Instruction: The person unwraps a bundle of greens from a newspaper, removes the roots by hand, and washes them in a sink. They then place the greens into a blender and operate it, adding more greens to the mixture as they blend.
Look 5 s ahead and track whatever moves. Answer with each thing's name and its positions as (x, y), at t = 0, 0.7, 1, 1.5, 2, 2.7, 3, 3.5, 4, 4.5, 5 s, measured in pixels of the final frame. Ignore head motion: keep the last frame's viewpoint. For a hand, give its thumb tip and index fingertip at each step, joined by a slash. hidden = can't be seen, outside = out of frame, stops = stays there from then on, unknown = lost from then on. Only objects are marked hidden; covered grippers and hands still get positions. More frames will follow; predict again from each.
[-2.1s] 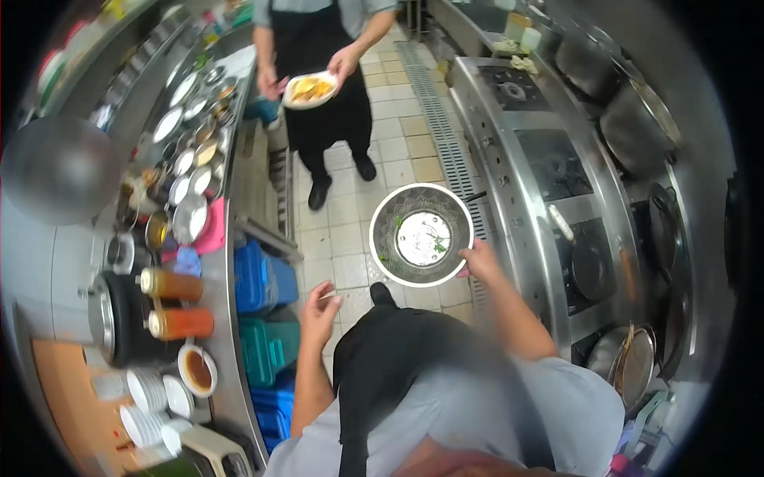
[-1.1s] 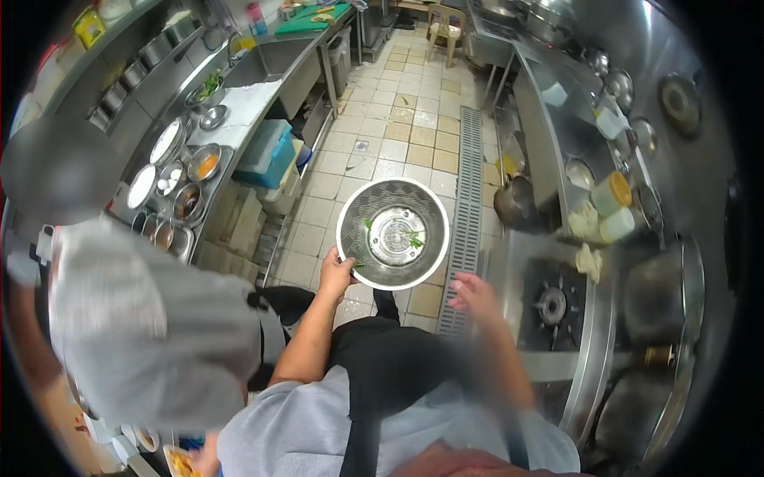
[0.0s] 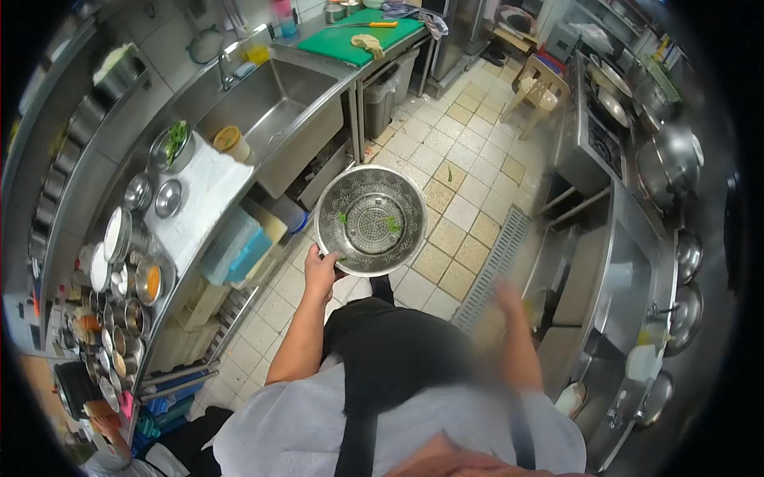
steel colander bowl: (371, 221) (380, 55) (373, 29) (367, 24) (362, 18) stops
left hand: (337, 253)/(332, 242) (366, 68)/(358, 70) (365, 39)/(356, 42) (361, 29)/(353, 36) (375, 21)/(367, 29) (411, 11)/(399, 17) (408, 17)/(395, 19) (406, 13)/(392, 15) outside outside/(406, 2) (420, 1)/(409, 9)
right hand: (494, 284)/(493, 282) (506, 218)/(505, 221) (505, 119)/(506, 122) (458, 64)/(459, 67) (421, 13)/(421, 7) (422, 9)/(416, 5) (422, 11)/(419, 7) outside outside (418, 6)/(418, 8) (418, 0)/(418, 3)

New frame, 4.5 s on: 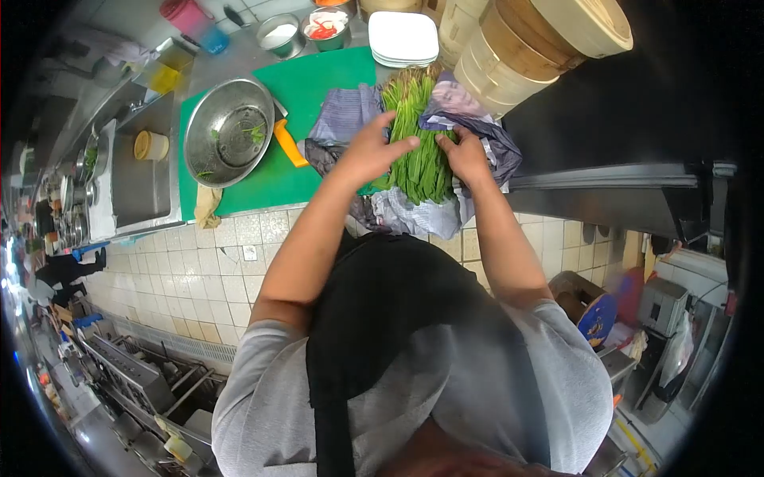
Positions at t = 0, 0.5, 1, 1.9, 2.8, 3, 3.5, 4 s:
crumpled newspaper: (418, 161) (397, 159) (397, 162) (423, 153) (387, 156) (420, 171) (448, 149) (325, 135)
bunch of leafy greens: (417, 137) (418, 139) (403, 136) (308, 140) (315, 123) (335, 118) (359, 122) (348, 132)
left hand: (412, 142)/(390, 117) (434, 138)/(408, 126) (400, 149)/(399, 133) (285, 163)/(307, 147) (305, 140)/(290, 114) (320, 133)/(295, 117) (356, 147)/(302, 114) (266, 284)/(240, 248)
right hand: (439, 136)/(455, 130) (443, 129)/(436, 133) (427, 138)/(427, 129) (454, 160)/(455, 145) (369, 177)/(370, 148) (429, 153)/(431, 134) (471, 143)/(479, 122) (435, 90)/(451, 72)

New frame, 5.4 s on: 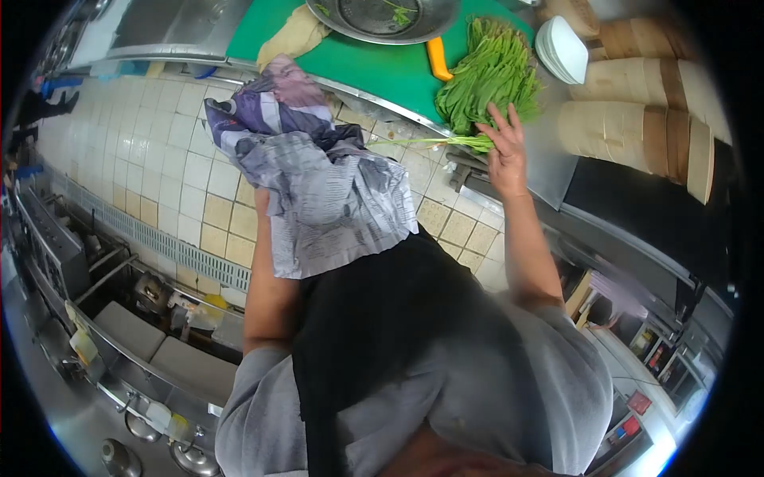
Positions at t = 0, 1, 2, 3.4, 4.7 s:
bunch of leafy greens: (489, 81) (489, 81) (492, 85) (510, 81) (538, 106)
left hand: (287, 166)/(291, 146) (381, 109)/(371, 104) (330, 135)/(323, 133) (534, 111)/(530, 87) (548, 107)/(539, 60)
right hand: (494, 147)/(478, 126) (543, 135)/(539, 127) (528, 81)/(526, 82) (522, 56)/(516, 52) (549, 72)/(550, 63)

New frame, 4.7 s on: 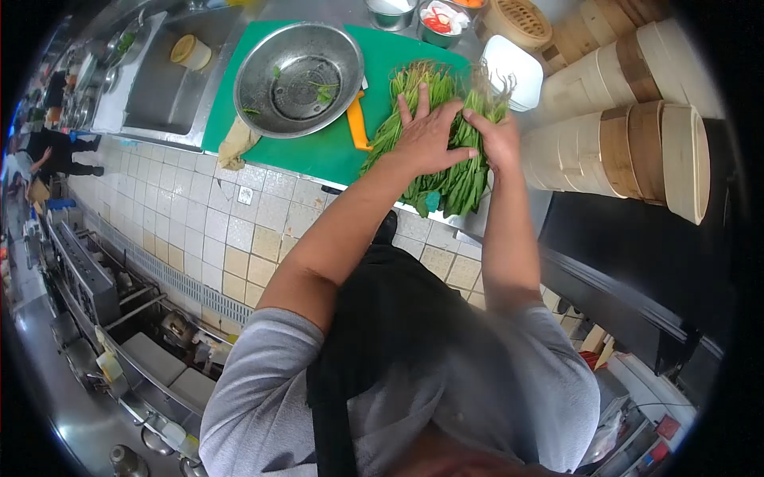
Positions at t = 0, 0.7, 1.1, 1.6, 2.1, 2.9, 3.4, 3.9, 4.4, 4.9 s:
crumpled newspaper: hidden hidden hidden hidden (292, 199) (292, 199) (292, 199) (292, 199) (301, 219) (262, 213)
bunch of leafy greens: (460, 155) (464, 163) (459, 168) (500, 215) (234, 239) (191, 230) (189, 228) (186, 224) (174, 216) (124, 173)
gray trash bin: hidden hidden hidden hidden (243, 224) hidden hidden (342, 219) (312, 212) (292, 209)
left hand: (471, 154)/(457, 102) (456, 177)/(459, 119) (444, 186)/(459, 131) (436, 173)/(466, 128) (205, 240)/(203, 212) (157, 216)/(158, 214) (160, 208)/(161, 206) (160, 203)/(161, 200) (150, 196)/(151, 193) (109, 163)/(110, 154)
right hand: (467, 112)/(472, 100) (463, 129)/(476, 104) (456, 141)/(464, 119) (534, 189)/(564, 133) (211, 248)/(198, 221) (341, 164)/(345, 165) (345, 158)/(348, 163) (330, 233)/(349, 237) (319, 212)/(335, 201) (117, 190)/(127, 147)

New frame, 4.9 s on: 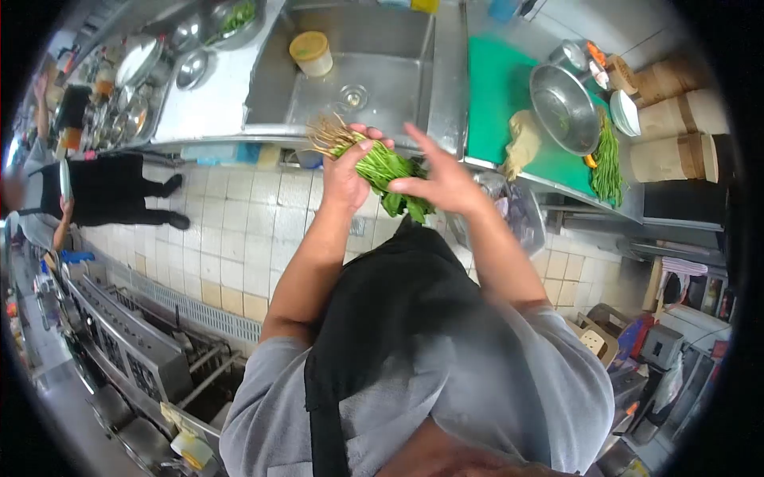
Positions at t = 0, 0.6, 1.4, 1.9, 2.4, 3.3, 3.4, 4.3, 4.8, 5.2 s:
bunch of leafy greens: (380, 167) (359, 108) (467, 203) (501, 307) (507, 205) (367, 65) (348, 53) (346, 52) (360, 53) (340, 45)
clump of root ends: (327, 135) (341, 42) (450, 113) (540, 214) hidden hidden hidden hidden hidden hidden
left hand: (368, 144)/(363, 129) (368, 55)/(356, 39) (466, 135)/(456, 128) (539, 200)/(535, 189) (364, 6)/(362, 15) (332, 16)/(345, 22) (323, 10)/(341, 17) (354, 31)/(355, 30) (344, 53)/(345, 46) (353, 14)/(348, 19)
right hand: (395, 189)/(413, 126) (342, 80)/(343, 48) (480, 158)/(494, 154) (539, 279)/(544, 289) (527, 147)/(536, 156) (346, 22)/(356, 20) (325, 12)/(334, 11) outside (345, 16)/(360, 22) (509, 50)/(542, 55)

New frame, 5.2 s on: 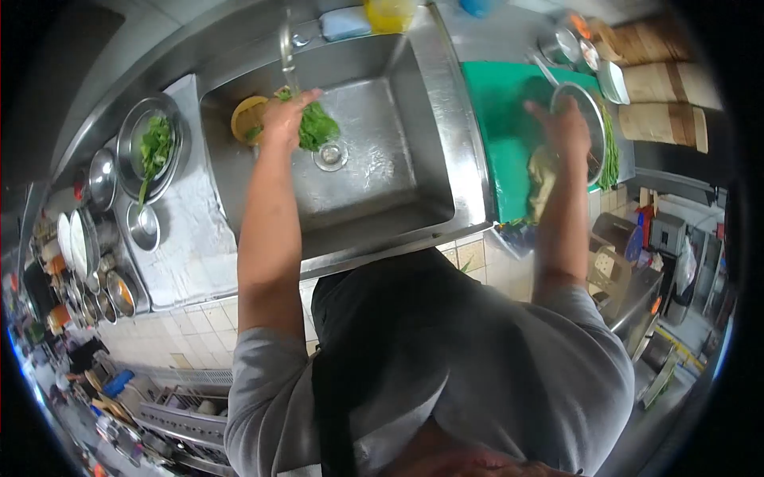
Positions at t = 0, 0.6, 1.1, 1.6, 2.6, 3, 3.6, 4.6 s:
steel colander bowl: (580, 131) (372, 121) (334, 144) stops
bunch of leafy greens: (306, 123) (327, 175) (301, 206) (336, 148) stops
bunch of leafy greens: (608, 143) (608, 143) (608, 143) (608, 143) (598, 126) (595, 125) (588, 130) (590, 130)
left hand: (317, 92)/(307, 93) (313, 139)/(316, 138) (280, 179)/(286, 185) (288, 128)/(298, 129) (305, 152)/(305, 153) (323, 152)/(321, 155) (333, 155)/(331, 154) (335, 164)/(332, 165)
right hand: (534, 107)/(565, 100) (390, 177)/(375, 173) (335, 180)/(331, 173) (295, 129)/(297, 127) (600, 128)/(606, 125) (604, 130)/(608, 129) (601, 120)/(609, 117) (605, 122)/(610, 109)

